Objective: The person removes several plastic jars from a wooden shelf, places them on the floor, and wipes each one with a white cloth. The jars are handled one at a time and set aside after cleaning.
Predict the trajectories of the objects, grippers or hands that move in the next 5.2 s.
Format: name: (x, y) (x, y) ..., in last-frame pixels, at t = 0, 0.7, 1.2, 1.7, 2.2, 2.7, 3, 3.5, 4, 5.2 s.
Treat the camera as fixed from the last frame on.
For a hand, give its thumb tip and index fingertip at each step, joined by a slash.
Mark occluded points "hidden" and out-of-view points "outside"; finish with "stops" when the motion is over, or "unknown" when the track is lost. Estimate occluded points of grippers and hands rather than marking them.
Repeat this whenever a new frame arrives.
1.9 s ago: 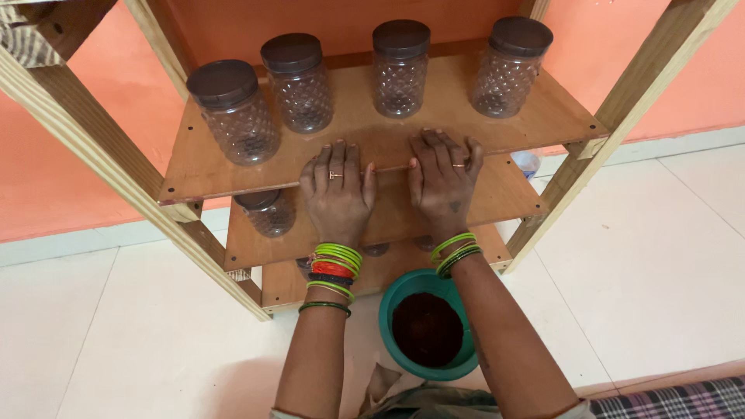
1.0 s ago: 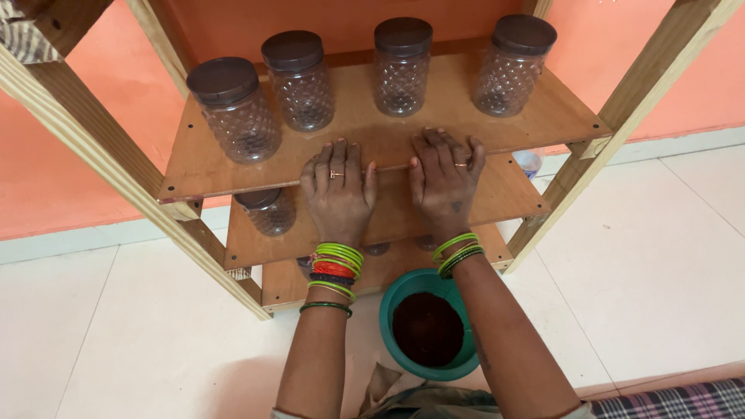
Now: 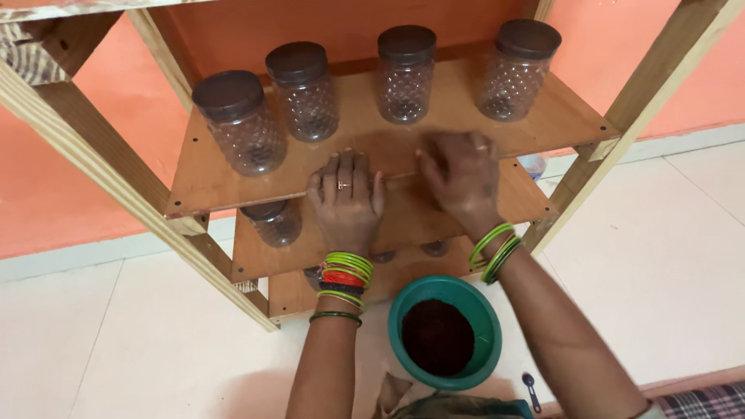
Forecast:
clear textured plastic jar: (405, 79) (404, 82) (451, 201) (385, 387) (339, 352) (349, 352) (356, 350) (356, 350) (352, 349) (345, 345)
clear textured jar with brown lid: (517, 71) (517, 71) (517, 71) (517, 71) (517, 71) (517, 71) (517, 71) (517, 71) (517, 71) (383, 345)
teal plastic basin of brown powder: (445, 333) (445, 333) (445, 333) (445, 333) (437, 332) (487, 312) (498, 314) (500, 309) (490, 310) (490, 310)
round brown jar lid: (406, 42) (405, 45) (460, 174) (390, 377) (340, 344) (349, 343) (357, 344) (358, 343) (353, 343) (344, 341)
left hand: (378, 170)/(360, 153) (377, 169)/(358, 152) (380, 183)/(362, 160) outside/(369, 347) (357, 368)/(327, 334) (363, 363)/(333, 340) (371, 367)/(329, 334) (373, 364)/(333, 330) (366, 362)/(346, 335) (402, 375)/(356, 331)
right hand: (423, 158)/(434, 143) (390, 82)/(419, 32) (442, 218)/(468, 152) (379, 407)/(390, 356) (401, 373)/(401, 342) (450, 343)/(453, 317) (459, 345)/(461, 319) (456, 337)/(462, 311) (472, 150)/(497, 99) (381, 375)/(378, 326)

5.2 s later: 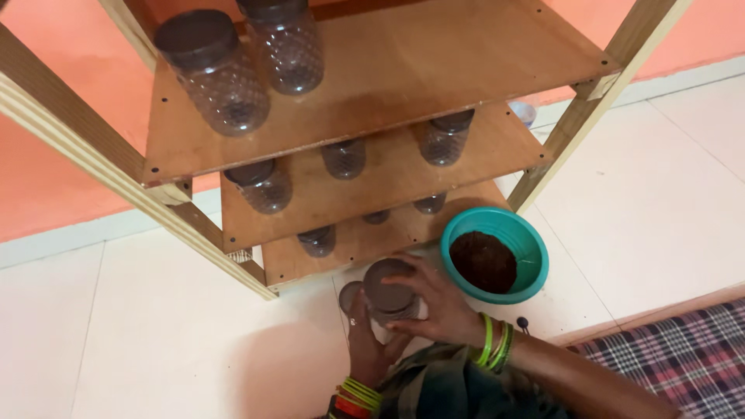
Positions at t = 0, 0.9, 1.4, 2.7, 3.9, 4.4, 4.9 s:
clear textured plastic jar: (353, 300) (357, 300) (359, 302) (358, 301) (334, 290) (333, 281) (333, 281)
clear textured jar with brown lid: (392, 297) (405, 281) hidden (415, 282) stops
clear textured jar with brown lid: (286, 41) (286, 41) (286, 41) (352, 61) (376, 281) stops
round brown jar lid: (352, 297) (357, 295) (359, 297) (358, 296) (332, 285) (330, 279) (330, 279)
left hand: (410, 327)/(361, 288) (372, 316)/(357, 294) (375, 322)/(363, 299) (371, 327)/(362, 294) (355, 323)/(340, 284) (341, 268)/(300, 252) (268, 82)/(136, 34)
right hand: (391, 326)/(385, 279) (401, 299)/(402, 261) (372, 269)/(368, 257) (349, 89)/(393, 13) (382, 294)/(379, 285) (359, 239)/(360, 225) (340, 148)/(345, 104)

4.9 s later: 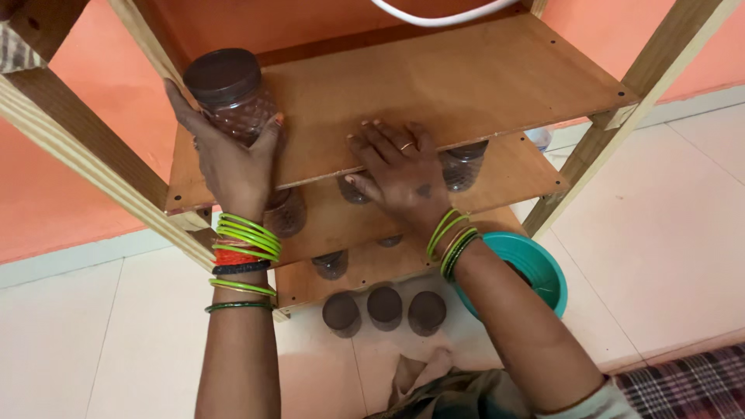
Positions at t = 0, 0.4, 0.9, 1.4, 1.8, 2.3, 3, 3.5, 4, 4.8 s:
clear textured jar with brown lid: (236, 102) (276, 261) (367, 268) (378, 255) stops
clear textured jar with brown lid: (284, 213) (284, 213) (284, 213) (284, 213) (284, 213) (284, 213) (284, 213) (284, 213) (286, 272) (310, 264)
clear textured jar with brown lid: (331, 265) (331, 265) (331, 265) (331, 265) (331, 265) (331, 265) (329, 262) (337, 250) stops
left hand: (282, 118)/(162, 78) (317, 261)/(232, 267) (388, 283)/(350, 259) (389, 279)/(354, 258) (389, 322)/(370, 301) (357, 289)/(334, 267) (339, 255)/(329, 246) (319, 223)/(264, 222) (314, 281)/(269, 279) (323, 274)/(288, 262)
right hand: (350, 179)/(355, 138) (358, 183)/(354, 140) (360, 184)/(355, 140) (364, 180)/(357, 137) (362, 180)/(353, 136) (364, 184)/(354, 136) (363, 182)/(356, 138) (364, 186)/(356, 137) (363, 187)/(355, 138) (362, 179)/(356, 132)

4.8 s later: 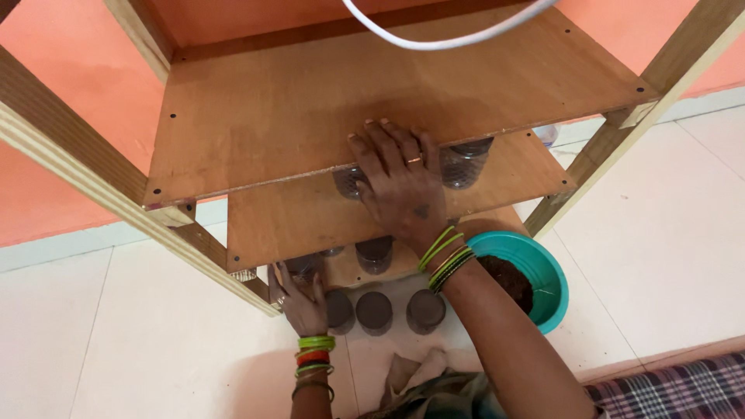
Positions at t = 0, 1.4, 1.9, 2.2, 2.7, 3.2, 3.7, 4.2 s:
clear textured plastic jar: (338, 313) (338, 313) (334, 314) (332, 314) (329, 315) (329, 315) (326, 313) (323, 321)
clear textured jar with brown lid: (348, 183) (313, 288) (340, 262) (337, 266) (334, 259) stops
clear textured jar with brown lid: (464, 164) (464, 164) (464, 164) (464, 164) (464, 164) (464, 164) (464, 164) (449, 170)
left hand: (317, 276)/(280, 264) (338, 302)/(276, 292) (352, 273)/(317, 249) (348, 284)/(314, 256) (351, 322)/(319, 298) (341, 337)/(325, 302) (340, 339)/(326, 300) (332, 347)/(322, 308)
right hand: (360, 184)/(355, 133) (369, 191)/(358, 141) (369, 193)/(357, 143) (368, 195)/(356, 147) (365, 203)/(355, 145) (384, 189)/(352, 144) (388, 198)/(343, 157) (445, 179)/(462, 135)

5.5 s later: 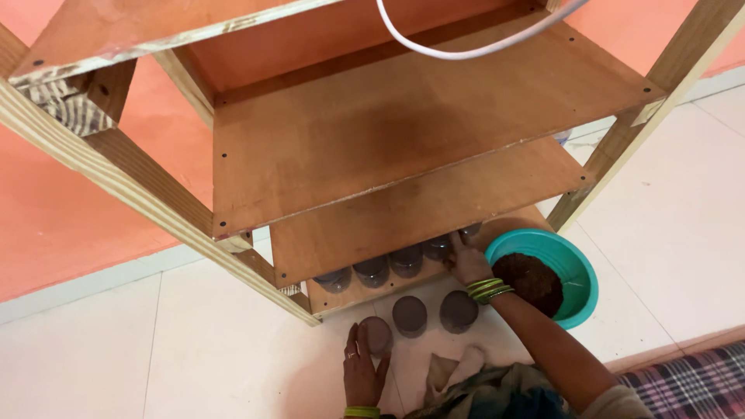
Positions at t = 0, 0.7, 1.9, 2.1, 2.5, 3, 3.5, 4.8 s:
clear textured plastic jar: (374, 338) (372, 335) (368, 326) (370, 325) (370, 323) (377, 317) (386, 322) (384, 320)
clear textured jar with brown lid: (459, 312) (453, 313) (448, 300) stops
round brown jar lid: (374, 334) (372, 330) (367, 320) (368, 320) (368, 319) (374, 315) (384, 319) (384, 316)
left hand: (388, 353)/(360, 322) (386, 346)/(359, 319) (380, 334)/(350, 324) (380, 332)/(352, 318) (379, 336)/(357, 323) (380, 334)/(368, 324) (384, 334)/(375, 329) (384, 332)/(377, 329)
right hand: (445, 260)/(452, 222) (458, 323)/(438, 293) (506, 402)/(505, 364) outside/(528, 395) outside outside outside outside

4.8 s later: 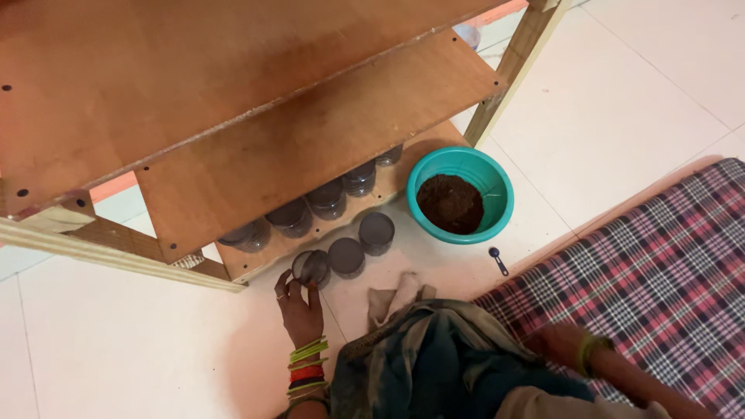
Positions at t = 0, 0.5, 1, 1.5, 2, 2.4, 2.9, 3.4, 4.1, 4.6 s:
white cloth: (399, 298) (399, 298) (399, 298) (392, 303) (443, 251) (451, 260) (435, 263) (438, 261) (378, 283) (379, 301)
round brown jar lid: (310, 267) (310, 273) (309, 273) (301, 282) (321, 292) (397, 335) (396, 324) (363, 310) (381, 307) (379, 316)
left hand: (313, 283)/(305, 282) (309, 290)/(302, 289) (304, 288)/(299, 290) (299, 294)/(289, 292) (318, 302)/(312, 305) (399, 341)/(391, 345) (392, 342)/(392, 340) (361, 319)/(355, 323) (361, 297)/(372, 291) (362, 298)/(378, 290)
right hand: (532, 348)/(533, 342) (480, 294)/(480, 289) (515, 320)/(513, 316) (414, 315)/(392, 300) (451, 258)/(458, 239) (461, 266)/(465, 246) (451, 273)/(453, 260) (450, 290)/(436, 262) (404, 304)/(387, 282) (395, 313)/(380, 305)

